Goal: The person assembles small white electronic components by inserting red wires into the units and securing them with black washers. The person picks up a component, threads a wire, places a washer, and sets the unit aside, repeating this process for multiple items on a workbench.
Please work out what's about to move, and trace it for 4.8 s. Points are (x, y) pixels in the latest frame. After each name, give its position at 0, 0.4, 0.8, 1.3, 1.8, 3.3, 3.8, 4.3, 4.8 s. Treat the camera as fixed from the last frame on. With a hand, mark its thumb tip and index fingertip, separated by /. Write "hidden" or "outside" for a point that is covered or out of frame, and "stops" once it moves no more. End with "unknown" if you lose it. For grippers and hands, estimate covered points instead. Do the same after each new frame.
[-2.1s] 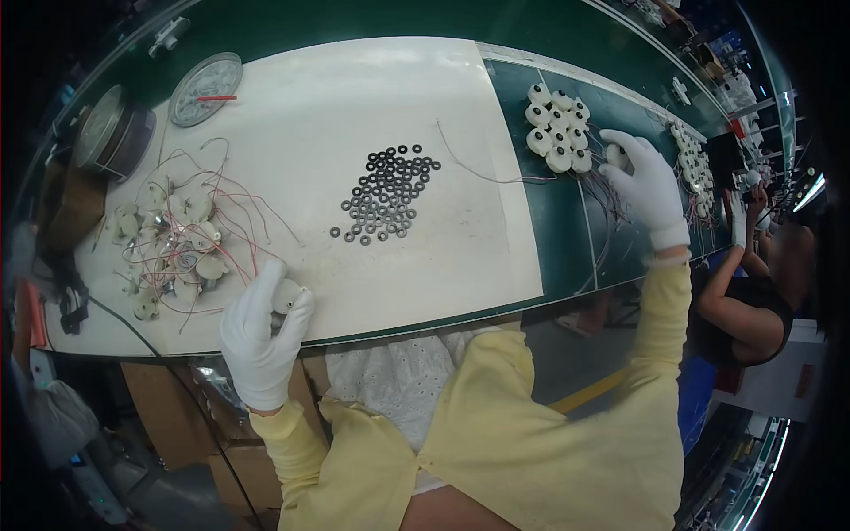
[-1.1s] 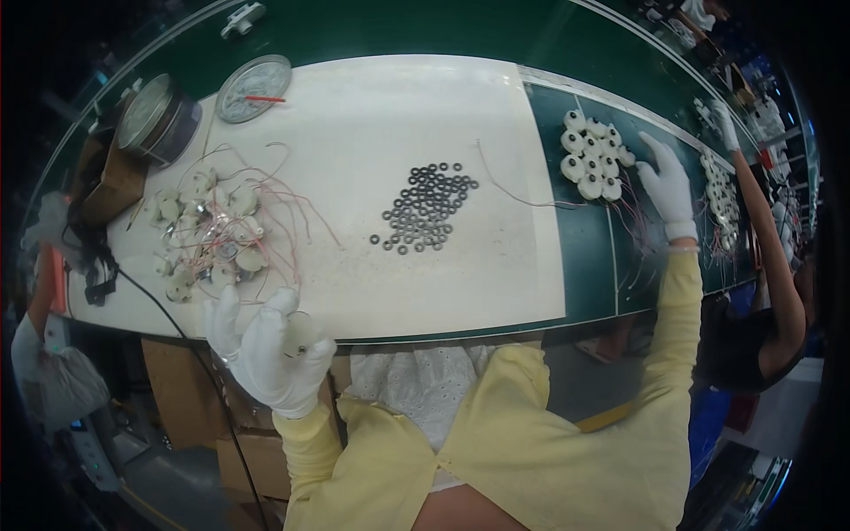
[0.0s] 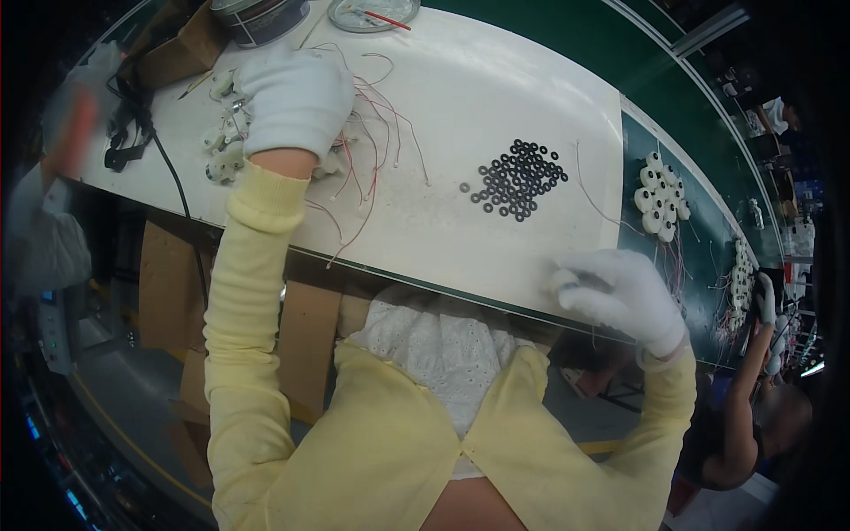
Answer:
white motor unit with red wires: (563, 280) (565, 250) (562, 216) (554, 208) (550, 202) (676, 246) (682, 233) (694, 214) hidden
white motor unit with red wires: hidden hidden (381, 172) (400, 236) (399, 235) (371, 230) (363, 227) (447, 262) (538, 302)
left hand: (336, 74)/(318, 80) (383, 131)/(372, 122) (393, 184)/(381, 159) (409, 229)/(394, 208) (405, 224)/(394, 201) (380, 216)/(375, 199) (372, 213)/(368, 198) (510, 388)/(512, 325) (452, 215)/(441, 177)
right hand: (566, 301)/(564, 267) (557, 262)/(562, 230) (573, 220)/(563, 197) (566, 227)/(561, 195) (568, 222)/(555, 204) (656, 260)/(673, 228) (676, 243)/(688, 222) (553, 335)/(583, 262) (558, 245)/(488, 269)

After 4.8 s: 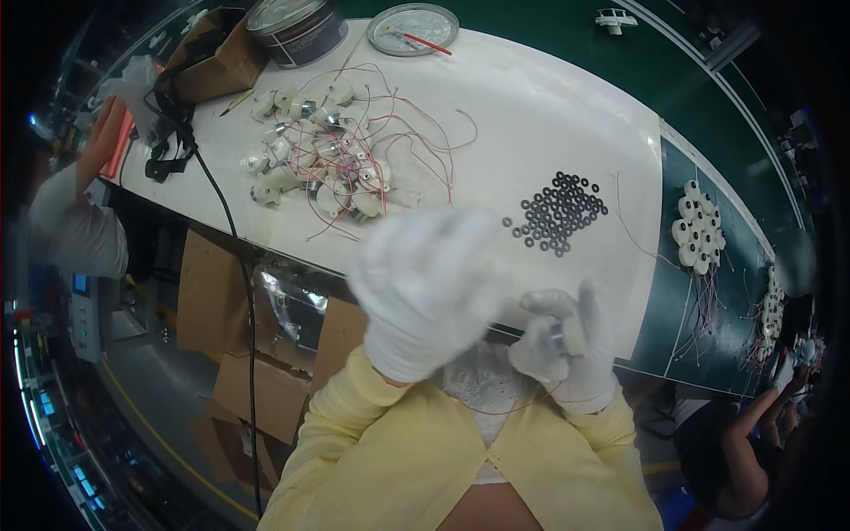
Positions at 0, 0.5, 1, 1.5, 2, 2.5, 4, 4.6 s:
white motor unit with red wires: (568, 336) (608, 272) (600, 256) (584, 253) (585, 249) (594, 266) (709, 271) (709, 270)
white motor unit with red wires: (368, 203) (372, 203) (392, 225) (413, 247) (413, 250) (410, 251) (388, 241) (402, 273)
left hand: (489, 253)/(478, 218) (399, 219)/(393, 194) (427, 250)/(425, 214) (419, 244)/(413, 202) (423, 247)/(416, 204) (420, 249)/(414, 204) (402, 246)/(397, 209) (402, 265)/(407, 232)
right hand: (591, 279)/(522, 304) (602, 276)/(608, 256) (609, 251)/(598, 235) (594, 256)/(582, 239) (585, 257)/(584, 234) (595, 283)/(594, 262) (703, 288)/(725, 256) (710, 328)/(723, 305)

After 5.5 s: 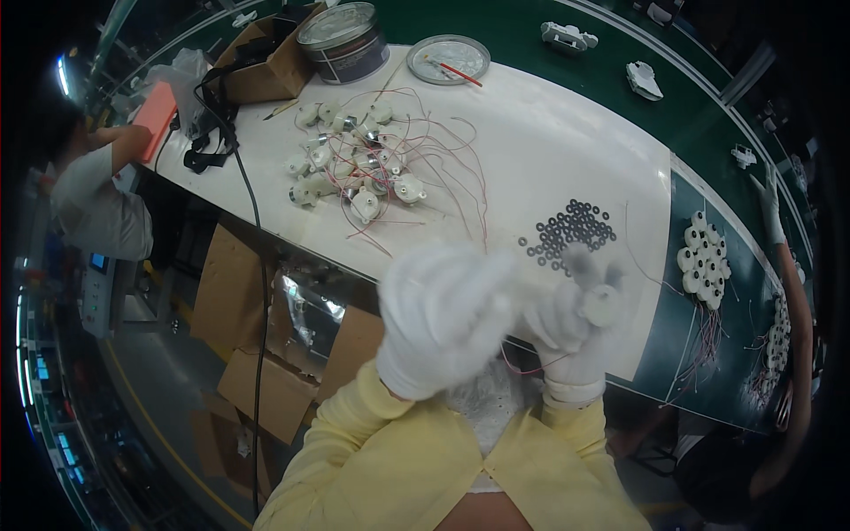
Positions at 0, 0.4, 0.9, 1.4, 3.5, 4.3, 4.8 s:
white motor unit with red wires: (598, 305) (609, 324) (614, 300) (591, 280) (740, 266) (746, 259) hidden
white motor unit with red wires: (409, 189) (407, 176) (430, 220) (454, 266) (407, 258) (390, 285) (560, 358)
left hand: (494, 288)/(492, 244) (425, 185)/(420, 174) (445, 249)/(442, 217) (459, 264)/(453, 249) (427, 244)/(422, 243) (394, 285)/(391, 240) (479, 265)/(464, 210)
right hand: (626, 266)/(569, 244) (600, 327)/(605, 305) (626, 289)/(611, 279) (589, 287)/(583, 257) (736, 275)/(737, 251) (751, 238)/(750, 197) (557, 296)/(504, 358)

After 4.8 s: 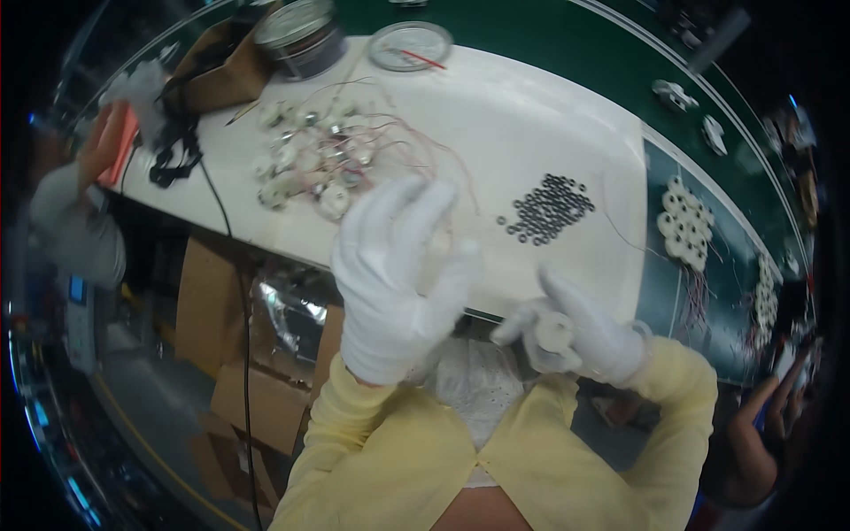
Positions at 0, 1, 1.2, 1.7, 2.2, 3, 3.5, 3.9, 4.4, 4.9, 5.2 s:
white motor unit with red wires: (554, 332) (604, 305) (588, 282) (576, 242) (569, 236) (569, 256) (577, 265) (605, 295) (642, 293) (719, 230) (709, 230)
white motor unit with red wires: (333, 202) (332, 202) (370, 231) (371, 255) (368, 255) (370, 256) (368, 253) (362, 254) (349, 254) (345, 271) (327, 276)
left hand: (459, 246)/(438, 191) (348, 199)/(335, 191) (380, 219)/(377, 201) (382, 245)/(374, 210) (378, 246)/(373, 206) (385, 246)/(378, 209) (379, 245)/(374, 207) (372, 239)/(368, 206) (354, 240)/(357, 208) (329, 252)/(326, 224) (310, 260)/(306, 231)
right hand: (543, 269)/(496, 340) (595, 322)/(596, 293) (583, 295)/(587, 265) (581, 240)/(573, 229) (573, 254)/(568, 226) (585, 266)/(570, 253) (591, 281)/(578, 260) (635, 339)/(621, 305) (633, 310)/(640, 277) (712, 244)/(717, 213) (707, 246)/(707, 212)

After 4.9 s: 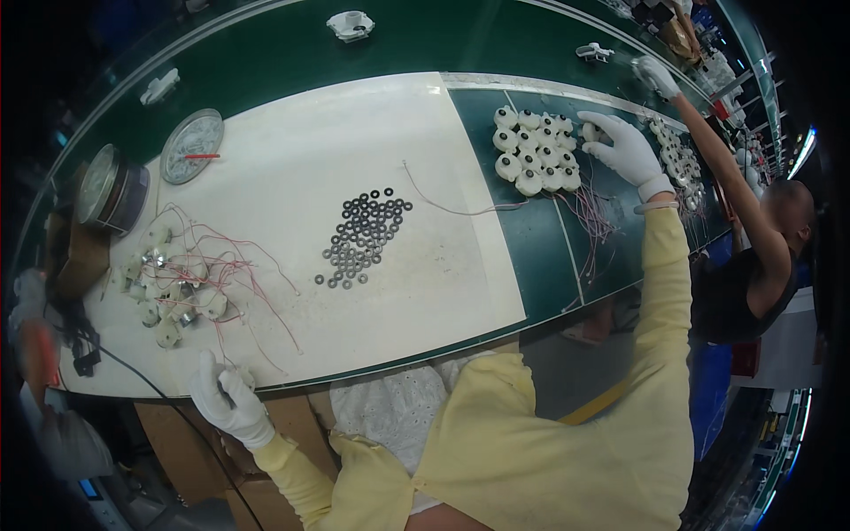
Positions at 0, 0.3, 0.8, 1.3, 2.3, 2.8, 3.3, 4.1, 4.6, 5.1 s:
white motor unit with red wires: (242, 380) (235, 387) (245, 424) (400, 335) (441, 250) (419, 270) (446, 291) (511, 277) (495, 284) (583, 157)
white motor unit with red wires: (211, 303) (211, 303) (211, 303) (211, 303) hidden hidden hidden hidden (239, 322) (220, 329)
left hand: (222, 370)/(205, 350) (215, 382)/(199, 359) (237, 442)/(196, 411) (260, 321)/(240, 297) (267, 314)/(254, 289) (268, 312)/(258, 293) (268, 316)/(256, 293) (261, 315)/(251, 295) (253, 317)/(225, 287) (230, 317)/(204, 304)
right hand: (590, 149)/(582, 115) (587, 152)/(571, 119) (598, 130)/(584, 94) (357, 318)/(361, 351) (436, 255)/(423, 239) (427, 281)/(403, 274) (455, 300)/(429, 290) (567, 265)/(559, 249) (481, 301)/(484, 253) (589, 170)/(589, 140)

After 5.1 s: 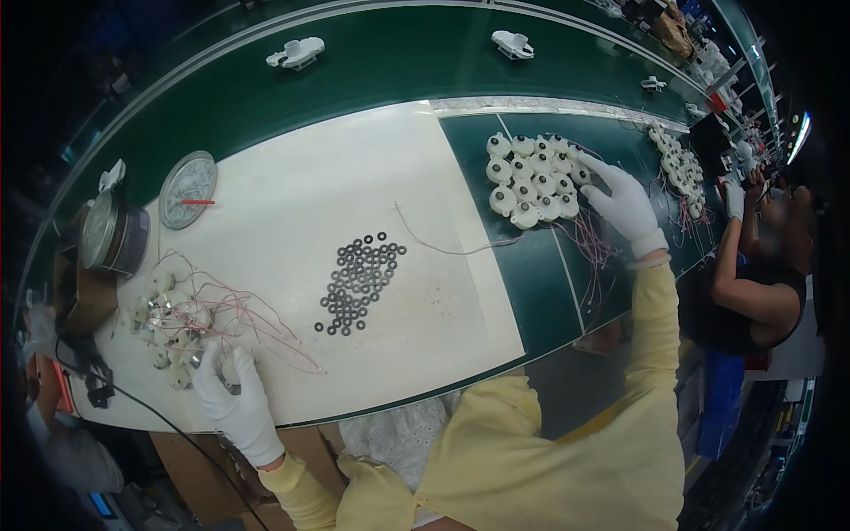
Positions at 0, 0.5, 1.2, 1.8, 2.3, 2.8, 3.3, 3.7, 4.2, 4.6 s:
white motor unit with red wires: (228, 369) (235, 393) (415, 427) hidden hidden hidden hidden hidden (601, 373) (663, 358)
black washer: hidden hidden (221, 274) (221, 274) hidden hidden hidden (329, 328) hidden hidden
left hand: (238, 356)/(212, 345) (249, 372)/(222, 367) (389, 416)/(373, 395) (214, 270)/(204, 258) (277, 286)/(273, 285) (230, 274)/(231, 247) (308, 344)/(312, 301) (307, 345)/(308, 322) (328, 346)/(328, 335) (196, 345)/(187, 339)
right hand: (587, 188)/(586, 157) (588, 235)/(588, 198) (434, 389)/(376, 404) (603, 306)/(585, 380) (604, 318)/(573, 397) (600, 328)/(567, 404) (597, 335)/(561, 408) (597, 335)/(558, 408) (624, 364)/(585, 366) (668, 359)/(643, 341)

